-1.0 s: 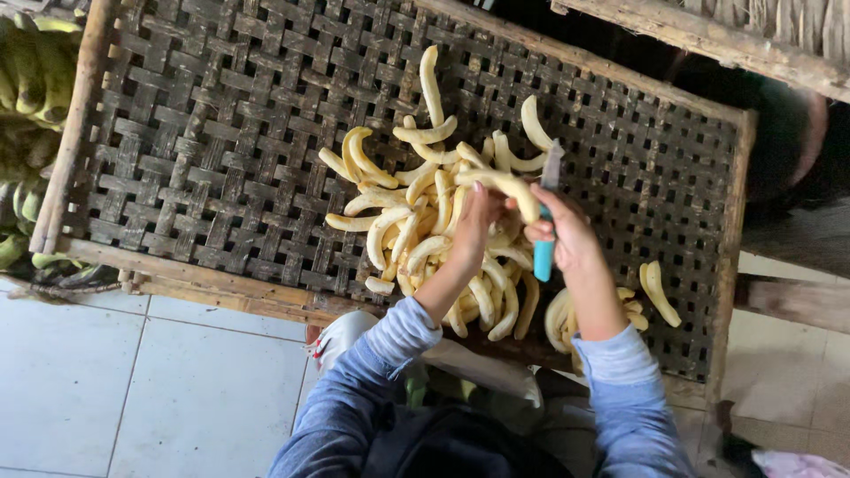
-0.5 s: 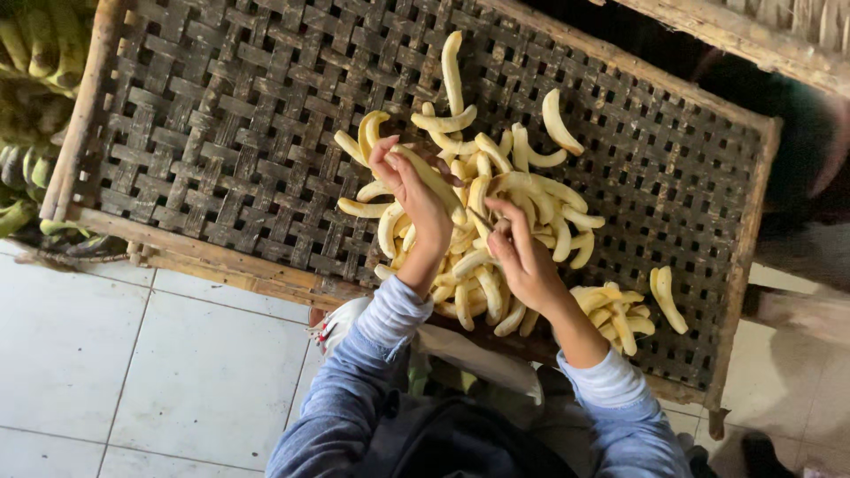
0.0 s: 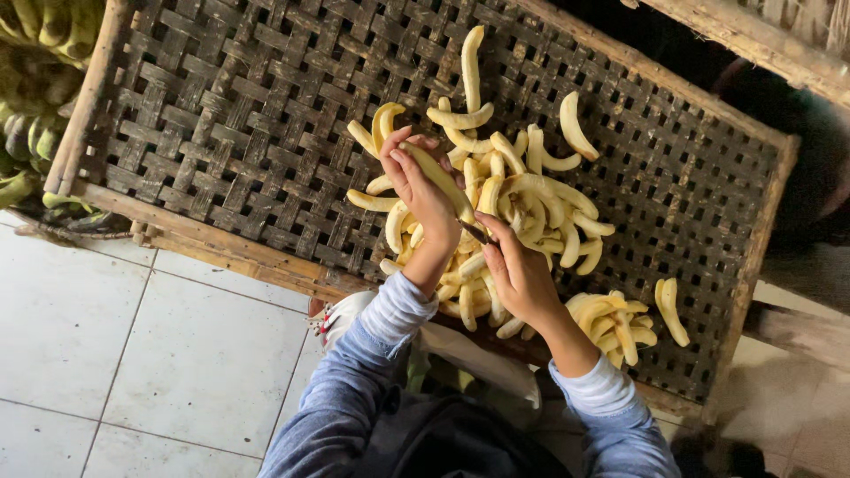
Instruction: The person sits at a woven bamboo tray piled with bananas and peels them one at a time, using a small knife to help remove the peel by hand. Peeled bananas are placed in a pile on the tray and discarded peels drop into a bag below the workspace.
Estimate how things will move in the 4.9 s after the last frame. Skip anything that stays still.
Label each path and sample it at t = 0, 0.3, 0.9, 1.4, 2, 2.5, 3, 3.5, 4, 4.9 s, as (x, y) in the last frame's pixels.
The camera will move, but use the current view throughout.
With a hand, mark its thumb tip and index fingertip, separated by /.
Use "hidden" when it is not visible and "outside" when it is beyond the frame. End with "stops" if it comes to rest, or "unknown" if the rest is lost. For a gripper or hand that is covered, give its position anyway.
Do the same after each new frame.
small knife with turquoise handle: (481, 236) (480, 229) hidden hidden (679, 296) (637, 175) (587, 122) (559, 235) (517, 244) (496, 255)
peeled banana: (438, 179) (450, 181) (479, 190) (493, 201) (588, 325) hidden hidden hidden hidden hidden
peeled banana: (572, 127) (572, 127) (572, 127) (572, 127) (572, 127) (572, 127) (569, 123) (502, 179) (500, 180) (476, 187)
left hand: (395, 151)/(404, 132) (416, 150)/(427, 135) (453, 153)/(467, 145) (481, 161)/(499, 152) (435, 148)/(406, 131) (462, 158)/(457, 140) (501, 164)/(495, 145) (486, 151)/(522, 165) (479, 152)/(516, 160) (436, 161)/(479, 156)
right hand: (488, 246)/(482, 214) (485, 237)/(485, 206) (486, 207)/(485, 176) (502, 181)/(503, 156) (652, 284)/(684, 295) (608, 181)/(628, 174) (552, 130)/(570, 128) (531, 232)/(537, 220) (514, 257)/(532, 211) (507, 266)/(507, 232)

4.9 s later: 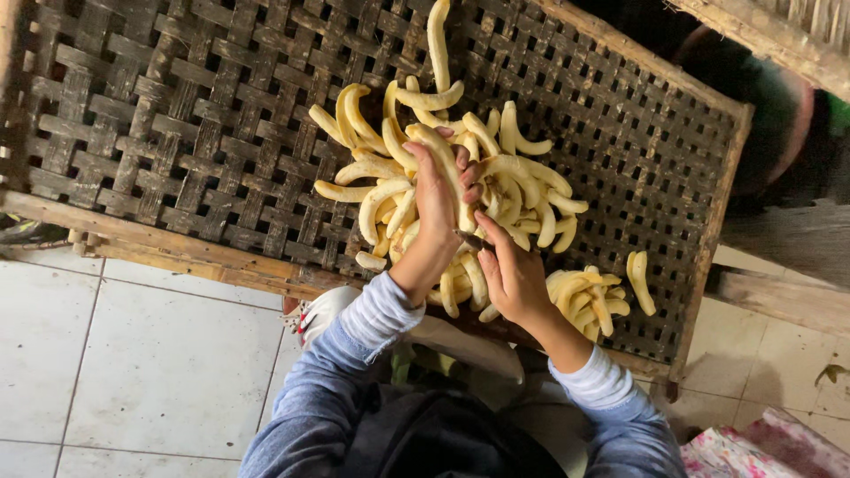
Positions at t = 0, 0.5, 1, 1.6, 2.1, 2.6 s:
small knife with turquoise handle: (473, 240) hidden hidden hidden hidden (556, 218)
peeled banana: (448, 169) (471, 185) (458, 187) (468, 193) (482, 201) (535, 205)
left hand: (404, 143)/(448, 135) (436, 153)/(475, 156) (415, 143)/(433, 136) (449, 148)/(461, 151) (478, 156)/(509, 142) (529, 185)/(514, 144)
right hand: (484, 251)/(483, 215) (495, 229)/(496, 194) (487, 223)/(483, 192) (481, 199)/(476, 168) (510, 180)/(516, 151) (530, 218)/(529, 213)

